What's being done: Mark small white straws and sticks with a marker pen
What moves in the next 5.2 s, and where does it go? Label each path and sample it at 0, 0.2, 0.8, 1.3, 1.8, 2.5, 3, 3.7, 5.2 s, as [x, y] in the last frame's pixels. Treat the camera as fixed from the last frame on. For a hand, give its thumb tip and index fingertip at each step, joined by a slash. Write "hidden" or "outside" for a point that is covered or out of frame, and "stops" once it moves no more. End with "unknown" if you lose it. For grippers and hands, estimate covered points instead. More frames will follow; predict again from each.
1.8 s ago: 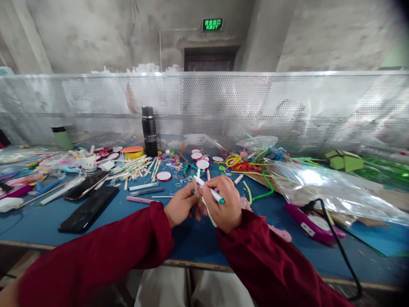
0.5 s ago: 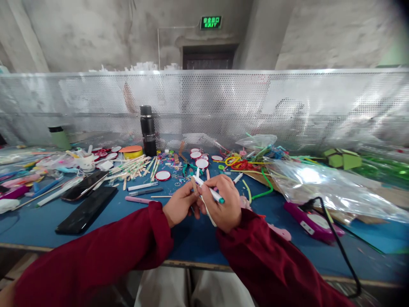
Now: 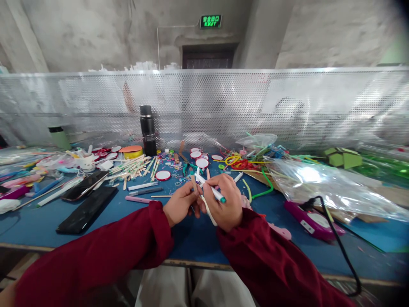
white marker with teal end: [210, 188] [211, 185] [212, 182] [212, 180] [212, 182] [220, 186] [212, 186] stops
left hand: [206, 186]/[202, 193] [206, 185]/[202, 194] [206, 186]/[209, 190] [210, 191]/[207, 195] [210, 193]/[206, 201] [208, 189]/[205, 191] [209, 192]/[203, 194] stops
right hand: [207, 183]/[207, 189] [206, 182]/[203, 183] [201, 183]/[201, 179] [201, 184]/[201, 178] [202, 185]/[203, 178] [217, 181]/[207, 175] [211, 183]/[209, 184] stops

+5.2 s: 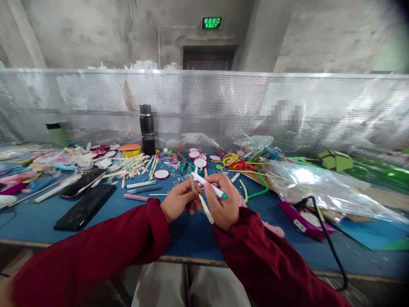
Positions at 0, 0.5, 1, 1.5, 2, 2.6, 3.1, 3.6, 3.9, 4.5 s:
white marker with teal end: [210, 186] [210, 185] [210, 186] [209, 186] [210, 186] [211, 186] [211, 186] [212, 183] [213, 177] [212, 171]
small wooden stick: [192, 183] [192, 183] [192, 184] [192, 184] [192, 184] [192, 183] [192, 183] [192, 182] [192, 181] [177, 171]
left hand: [206, 190]/[200, 193] [206, 190]/[199, 193] [206, 190]/[200, 193] [207, 190]/[200, 193] [207, 190]/[200, 193] [207, 191]/[200, 193] [206, 190]/[199, 193] [205, 188]/[200, 193] [203, 184]/[199, 192] [188, 170]/[186, 180]
right hand: [208, 182]/[205, 184] [209, 182]/[205, 184] [208, 183]/[205, 185] [208, 183]/[205, 185] [208, 183]/[205, 185] [209, 182]/[206, 185] [209, 182]/[206, 184] [209, 180]/[206, 179] [206, 179]/[200, 175] [213, 179]/[204, 170]

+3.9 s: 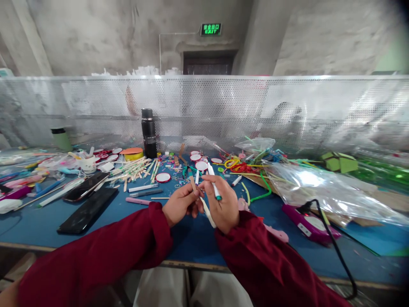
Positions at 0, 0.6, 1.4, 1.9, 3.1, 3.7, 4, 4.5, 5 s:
white marker with teal end: [213, 181] [210, 177] [206, 178] [202, 184] [202, 192] stops
small wooden stick: [193, 184] [179, 174] [178, 172] [177, 173] [181, 173] stops
left hand: [205, 188]/[201, 196] [189, 174]/[188, 183] [184, 175]/[186, 183] [183, 175]/[185, 183] [188, 176]/[188, 185] stops
right hand: [207, 183]/[201, 179] [215, 182]/[205, 173] [213, 182]/[208, 167] [209, 184]/[209, 183] [205, 194]/[208, 193] [208, 188]/[209, 187] [213, 186]/[212, 188] [204, 201]/[206, 205] [209, 210]/[211, 215]

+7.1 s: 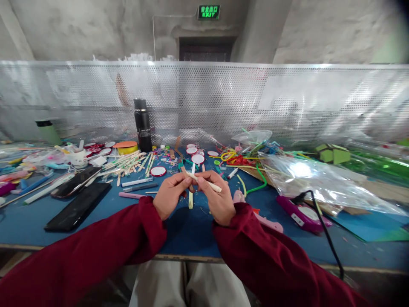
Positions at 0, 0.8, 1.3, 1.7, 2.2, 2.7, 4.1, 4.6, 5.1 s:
small wooden stick: [185, 173] [190, 178] [189, 179] [187, 177] [191, 180] [192, 182] hidden hidden [185, 182]
cream marker pen: [206, 182] [216, 181] [218, 183] [214, 186] [212, 182] [208, 187] [206, 190] [207, 190] [211, 185]
left hand: [196, 178]/[198, 184] [202, 183]/[199, 189] [202, 183]/[199, 188] [200, 181]/[201, 186] [203, 187]/[202, 195] [205, 190]/[202, 191] [204, 191]/[197, 201] [201, 195]/[195, 206] [197, 190]/[196, 196]
right hand: [199, 176]/[196, 178] [209, 174]/[203, 171] [208, 176]/[207, 174] [207, 178]/[202, 177] [203, 177]/[197, 172] [198, 179]/[194, 177] [195, 182]/[196, 189] [194, 183]/[196, 191] [202, 175]/[197, 174]

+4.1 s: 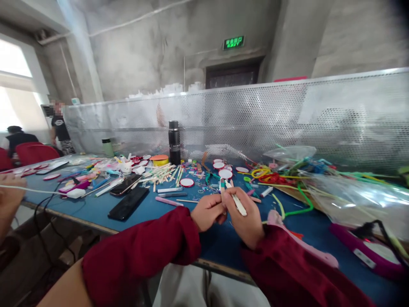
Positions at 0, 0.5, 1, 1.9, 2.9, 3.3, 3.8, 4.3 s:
left hand: [234, 201]/[227, 212] [231, 205]/[225, 216] [227, 200]/[225, 206] [235, 197]/[228, 198] [225, 192]/[223, 201] stops
right hand: [225, 192]/[226, 200] [224, 193]/[225, 201] [232, 186]/[226, 185] [227, 179]/[222, 180] [229, 191]/[228, 196] [223, 192]/[224, 195] stops

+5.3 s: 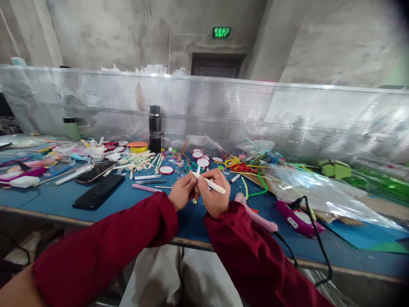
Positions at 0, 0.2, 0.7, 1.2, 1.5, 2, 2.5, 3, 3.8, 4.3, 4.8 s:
small wooden stick: [192, 175] [191, 176] [191, 176] [191, 175] [191, 176] [182, 169] [184, 169] [182, 168] [176, 164] [195, 175] [182, 168]
cream marker pen: [210, 183] [209, 183] [208, 183] [208, 182] [208, 182] [233, 161] [227, 189] [222, 193] [229, 192] hidden hidden
pale yellow marker pen: [194, 200] [194, 200] [194, 200] [194, 200] [194, 200] [194, 200] [194, 200] [194, 200] [240, 177] [242, 185] [233, 177]
left hand: [201, 176]/[199, 186] [201, 177]/[198, 187] [200, 176]/[197, 186] [201, 176]/[197, 186] [200, 175]/[197, 185] [192, 168]/[192, 178] [193, 170]/[193, 180] [191, 169]/[191, 179] [185, 163]/[185, 172] [207, 181]/[201, 191] [189, 167]/[187, 180]
right hand: [201, 177]/[202, 179] [200, 176]/[201, 180] [200, 177]/[201, 181] [200, 175]/[202, 179] [202, 175]/[203, 178] [227, 166]/[229, 152] [231, 181]/[227, 182] [221, 181]/[219, 178] [230, 176]/[230, 175] [249, 187]/[245, 186] [240, 177]/[241, 183]

